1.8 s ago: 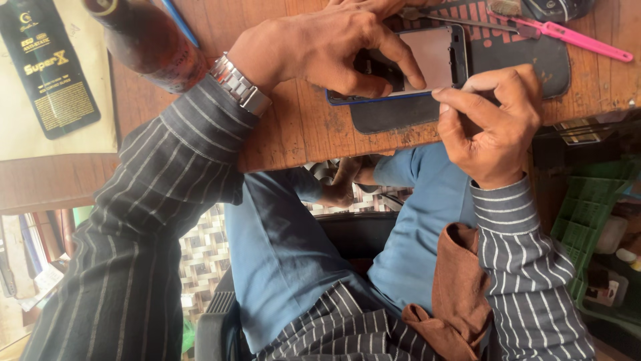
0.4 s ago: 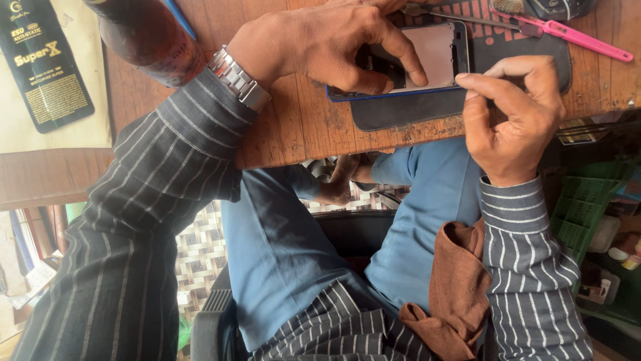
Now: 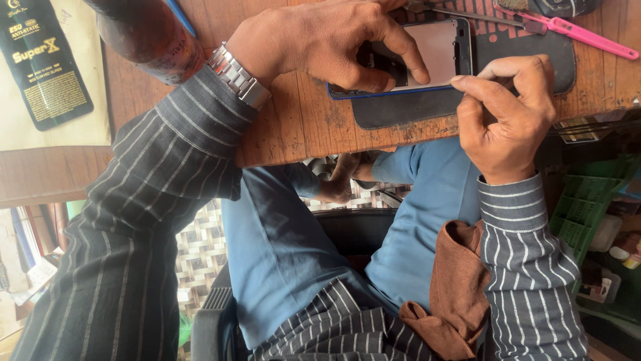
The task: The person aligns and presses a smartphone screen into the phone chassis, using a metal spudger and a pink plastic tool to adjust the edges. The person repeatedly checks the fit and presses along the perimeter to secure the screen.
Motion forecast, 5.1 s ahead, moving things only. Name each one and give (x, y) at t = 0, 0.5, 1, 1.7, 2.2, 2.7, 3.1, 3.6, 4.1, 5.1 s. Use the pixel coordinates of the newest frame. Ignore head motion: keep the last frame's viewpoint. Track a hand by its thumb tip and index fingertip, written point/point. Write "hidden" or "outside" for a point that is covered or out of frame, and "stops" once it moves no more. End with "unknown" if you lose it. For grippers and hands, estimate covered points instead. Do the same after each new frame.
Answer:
blue smartphone chassis: (401, 59) (408, 62) (412, 63) (423, 66) (429, 65) (431, 65) (431, 63) (425, 67) (427, 69) (421, 73)
left hand: (388, 89)/(422, 76) (393, 97)/(426, 78) (393, 96)/(425, 78) (411, 97)/(436, 68) (415, 96)/(440, 70) (417, 95)/(441, 68) (418, 91)/(441, 65) (416, 97)/(444, 68) (413, 87)/(456, 53) (408, 93)/(447, 62)
right hand: (478, 93)/(456, 85) (477, 92)/(465, 90) (485, 99)/(462, 88) (498, 100)/(474, 90) (503, 99)/(478, 86) (503, 100)/(476, 84) (504, 96)/(474, 79) (498, 99)/(468, 82) (507, 104)/(476, 76) (494, 106)/(457, 89)

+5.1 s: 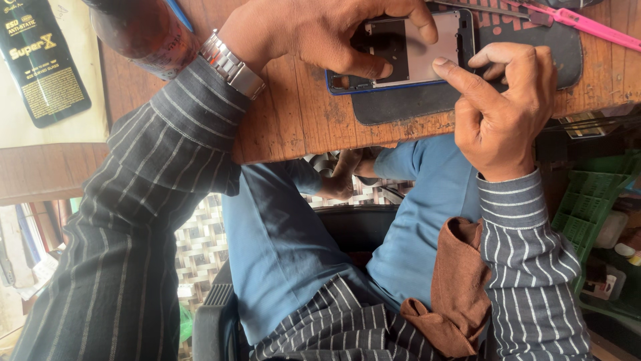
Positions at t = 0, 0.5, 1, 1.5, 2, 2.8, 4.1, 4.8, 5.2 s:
blue smartphone chassis: (402, 52) (401, 53) (398, 55) (402, 58) (407, 51) (398, 46) outside outside outside
left hand: (387, 73)/(426, 39) (392, 57)/(434, 19) (391, 63)/(426, 53) (396, 65)/(427, 55) (395, 58)/(413, 40) (383, 52)/(418, 39) outside outside outside
right hand: (478, 89)/(439, 69) (478, 90)/(440, 69) (440, 93)/(433, 71) (445, 94)/(438, 72) (455, 88)/(445, 66) (448, 74)/(435, 57) outside outside outside

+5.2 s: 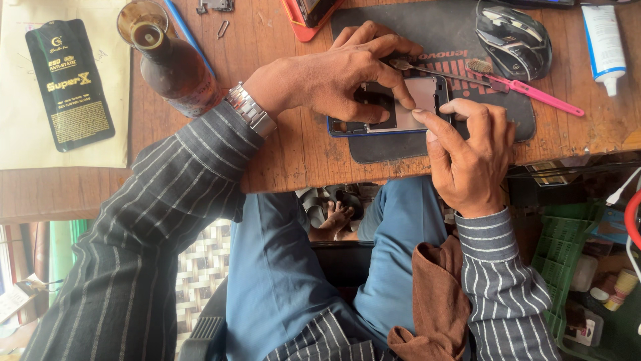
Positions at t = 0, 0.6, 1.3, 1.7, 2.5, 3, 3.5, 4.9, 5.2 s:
blue smartphone chassis: (389, 106) (390, 103) (392, 100) (389, 93) (389, 85) (391, 82) (391, 82) stops
left hand: (376, 123)/(406, 111) (375, 123)/(406, 107) (380, 119)/(409, 105) (375, 114)/(405, 101) (374, 106)/(408, 92) (374, 104)/(409, 90) (376, 103)/(411, 88) stops
right hand: (428, 131)/(417, 114) (432, 128)/(419, 111) (434, 125)/(422, 111) (433, 121)/(421, 106) (436, 113)/(423, 99) (438, 112)/(425, 97) (438, 110)/(425, 97) stops

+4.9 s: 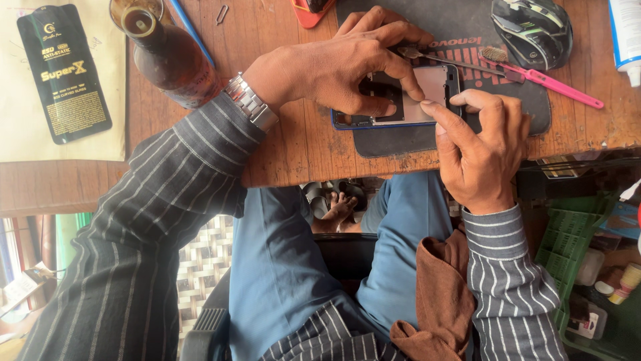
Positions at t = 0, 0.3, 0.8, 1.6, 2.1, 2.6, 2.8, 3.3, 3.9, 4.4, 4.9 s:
left hand: (383, 116)/(412, 102) (383, 115)/(413, 101) (384, 115)/(415, 101) (384, 115)/(414, 100) (381, 115)/(414, 101) (383, 115)/(414, 100) (384, 115)/(415, 100) (383, 115)/(414, 101) (384, 114)/(415, 100) (369, 143)/(436, 70) (369, 120)/(424, 48)
right hand: (438, 122)/(428, 110) (439, 121)/(428, 109) (439, 121)/(429, 109) (440, 121)/(429, 108) (440, 120)/(428, 108) (440, 121)/(429, 108) (440, 120)/(429, 108) (440, 120)/(429, 107) (442, 120)/(429, 107) (453, 125)/(485, 70) (449, 116)/(460, 101)

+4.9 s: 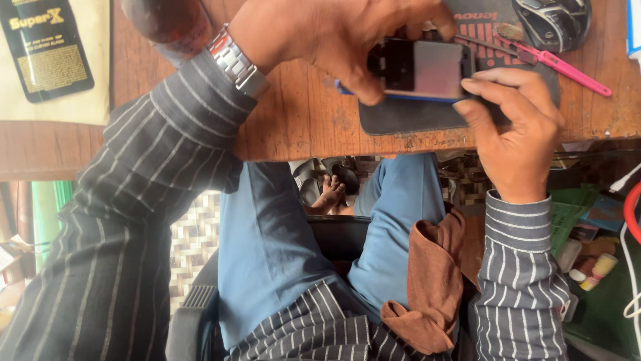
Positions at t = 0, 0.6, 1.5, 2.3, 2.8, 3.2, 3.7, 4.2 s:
blue smartphone chassis: (407, 70) (435, 62) (446, 58) (444, 69) (433, 94) (412, 98) stops
metal spudger: (479, 42) hidden hidden hidden (451, 37) (467, 39) (475, 43) hidden
left hand: (379, 99)/(444, 24) (435, 64)/(449, 29) (438, 52)/(439, 36) (440, 22)/(436, 31) (422, 54)/(426, 43) (426, 59)/(443, 50) (402, 93)/(440, 49) (408, 77)/(441, 61)
right hand: (462, 99)/(475, 84) (522, 29)/(512, 39) (513, 33)/(498, 37) (531, 26)/(510, 22) (485, 34)/(478, 43) (501, 45)/(499, 36) (496, 60)/(491, 46) (551, 33)/(539, 46)

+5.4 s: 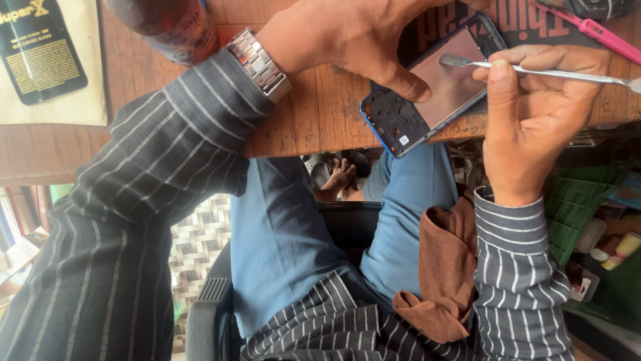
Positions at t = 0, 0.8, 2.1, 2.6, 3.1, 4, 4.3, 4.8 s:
blue smartphone chassis: hidden (437, 89) (434, 92) (435, 92) (435, 92) (430, 104) (411, 108) hidden
metal spudger: (546, 73) (556, 72) (559, 61) (556, 67) (547, 82) hidden hidden hidden
pink plastic brush: (597, 32) (597, 32) (597, 32) (597, 32) (597, 32) (590, 52) (589, 56) (558, 45)
right hand: (501, 73)/(532, 68) (504, 56)/(535, 61) (510, 62)/(537, 58) (508, 62)/(533, 62) (518, 79)/(544, 65) (576, 50)/(588, 32) (566, 78)/(581, 61) (597, 76)/(586, 74)

